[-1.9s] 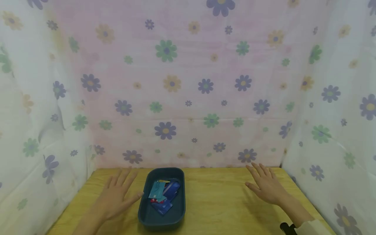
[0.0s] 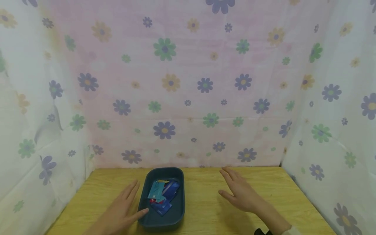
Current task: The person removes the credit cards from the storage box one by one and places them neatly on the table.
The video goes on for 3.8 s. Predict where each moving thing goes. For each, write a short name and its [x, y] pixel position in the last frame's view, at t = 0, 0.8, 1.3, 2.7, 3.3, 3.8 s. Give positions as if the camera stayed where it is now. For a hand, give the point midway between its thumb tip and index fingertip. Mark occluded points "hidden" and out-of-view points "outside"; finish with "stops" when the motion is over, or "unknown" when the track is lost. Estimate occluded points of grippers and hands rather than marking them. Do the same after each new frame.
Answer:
left hand: [140, 195] [145, 202] [146, 205] stops
right hand: [215, 179] [202, 184] [193, 185] [169, 191] [164, 188] [156, 187]

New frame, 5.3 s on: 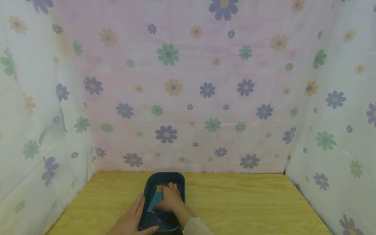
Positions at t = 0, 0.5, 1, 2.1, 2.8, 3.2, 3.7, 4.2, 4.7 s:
light blue credit card: [155, 202] [155, 207] [155, 210] [154, 208] [154, 208] [156, 207] [160, 203] [164, 200] [172, 198]
right hand: [153, 200] [153, 202] [150, 201] [151, 197] [156, 198] [158, 197] [163, 194] [167, 193] [175, 191]

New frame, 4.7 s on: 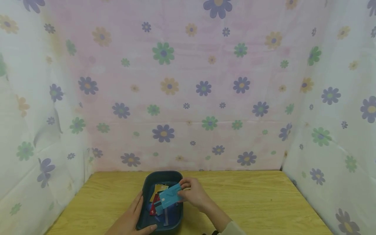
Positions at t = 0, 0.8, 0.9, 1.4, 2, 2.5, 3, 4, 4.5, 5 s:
light blue credit card: [171, 196] [185, 191] [187, 191] [193, 187] [199, 186] stops
right hand: [174, 189] [189, 186] [190, 186] [197, 182] [202, 182] stops

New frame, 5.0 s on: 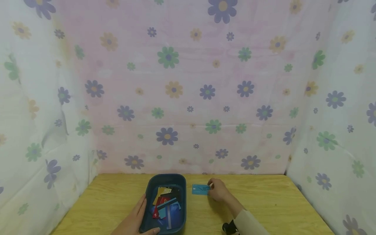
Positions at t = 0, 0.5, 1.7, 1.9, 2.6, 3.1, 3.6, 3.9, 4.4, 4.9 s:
right hand: [205, 188] [205, 188] [190, 193] [186, 194] [170, 200] [163, 207] [164, 216] [165, 217] [165, 212] [165, 207]

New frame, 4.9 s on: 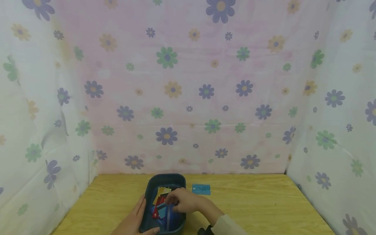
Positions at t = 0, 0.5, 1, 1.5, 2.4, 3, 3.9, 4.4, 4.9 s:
dark blue credit card with silver stripe: [173, 217] [172, 216] [171, 212] [176, 205] [186, 202] [193, 201] [207, 200] [218, 196] [223, 190]
right hand: [165, 207] [168, 206] [172, 202] [177, 196] [189, 194] [196, 193] [210, 192] [220, 189] [225, 186]

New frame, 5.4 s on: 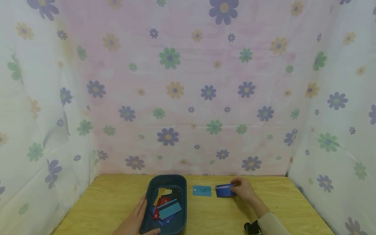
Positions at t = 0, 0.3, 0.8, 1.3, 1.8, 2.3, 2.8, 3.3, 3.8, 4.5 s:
right hand: [227, 187] [226, 187] [225, 188] [225, 189] [226, 189] [223, 191] [214, 194] [203, 196] [189, 202] [168, 205]

